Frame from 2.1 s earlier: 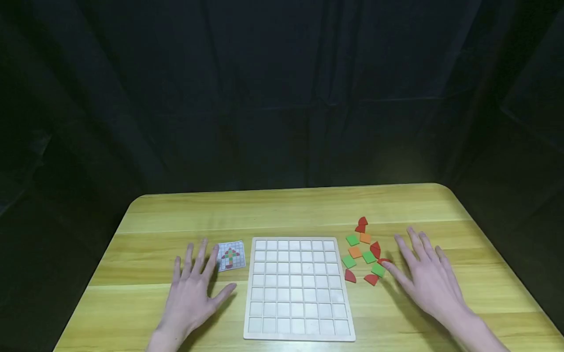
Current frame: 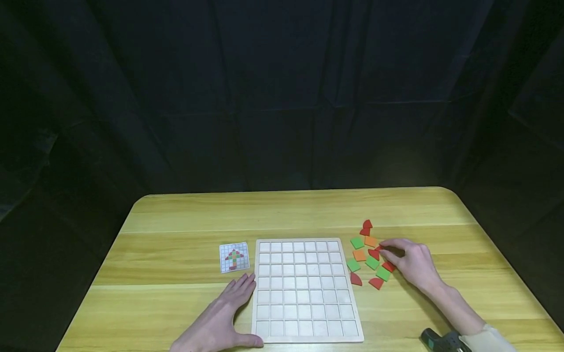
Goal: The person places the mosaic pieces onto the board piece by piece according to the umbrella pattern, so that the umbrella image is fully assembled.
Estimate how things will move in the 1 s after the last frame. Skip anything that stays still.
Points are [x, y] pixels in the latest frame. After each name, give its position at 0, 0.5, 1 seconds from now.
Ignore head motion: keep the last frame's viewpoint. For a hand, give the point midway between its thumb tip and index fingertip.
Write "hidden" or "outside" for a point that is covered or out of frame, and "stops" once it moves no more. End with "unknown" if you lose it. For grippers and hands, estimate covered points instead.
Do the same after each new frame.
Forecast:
red triangle tile: [379, 248] [377, 243] [347, 248]
right hand: [386, 245] [385, 241] [357, 245]

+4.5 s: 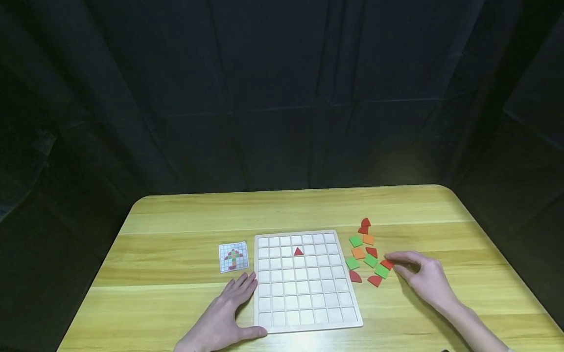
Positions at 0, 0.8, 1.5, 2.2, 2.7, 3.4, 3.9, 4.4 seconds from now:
red quarter-circle tile: [387, 264] [384, 261] [373, 258] [331, 259] [316, 258] [310, 259] stops
right hand: [394, 256] [387, 258] [377, 255] [336, 256] [322, 256] stops

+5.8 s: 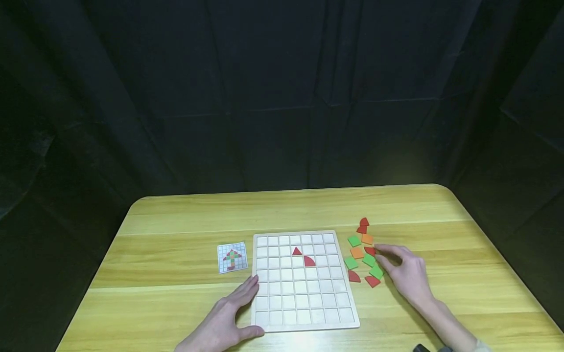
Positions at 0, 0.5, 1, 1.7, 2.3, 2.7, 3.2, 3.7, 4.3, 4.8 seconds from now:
red quarter-circle tile: [370, 251] [370, 249] [375, 236] [372, 230] [370, 229] [367, 233] [366, 231] [364, 240] [334, 266] [322, 271]
orange square tile: [367, 239] [367, 239] [365, 233] [363, 233] [360, 233] [357, 234] stops
right hand: [382, 248] [381, 251] [381, 239] [378, 228] [376, 227] [380, 229] [370, 228] [367, 237] [339, 264] [329, 269]

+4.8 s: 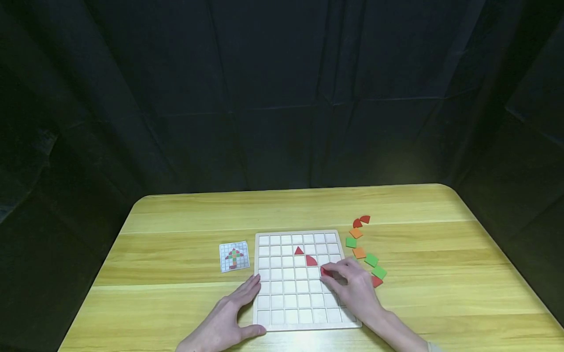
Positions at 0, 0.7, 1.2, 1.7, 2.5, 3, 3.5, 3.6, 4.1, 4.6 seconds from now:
green square tile: [371, 260] [371, 260] [372, 258] [372, 256] [352, 258] [326, 261] [312, 263] [310, 264] [305, 261] [299, 261]
right hand: [331, 269] [331, 269] [355, 258] [378, 253] [362, 255] [334, 260] [319, 260] [317, 260] [313, 257] [311, 257]

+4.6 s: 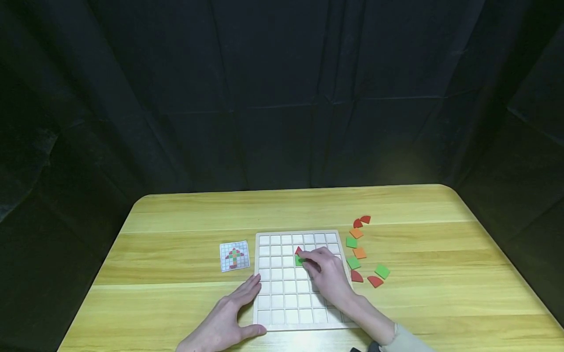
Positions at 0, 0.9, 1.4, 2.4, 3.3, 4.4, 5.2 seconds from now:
green square tile: [382, 272] [382, 270] [382, 269] [381, 268] [342, 267] [318, 272] [313, 272]
right hand: [311, 257] [351, 260] [385, 266] [389, 266] [352, 264] [329, 268] [325, 270]

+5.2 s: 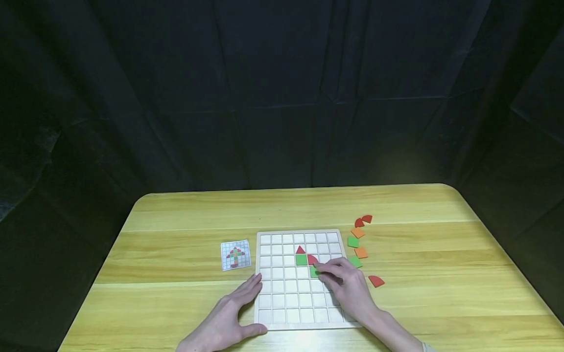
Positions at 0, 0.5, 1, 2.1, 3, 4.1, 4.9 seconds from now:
orange square tile: [361, 252] [361, 252] [359, 251] [363, 252] [338, 263] [305, 272] [302, 272]
right hand: [326, 269] [338, 263] [367, 249] [372, 249] [348, 260] [316, 269] [314, 269]

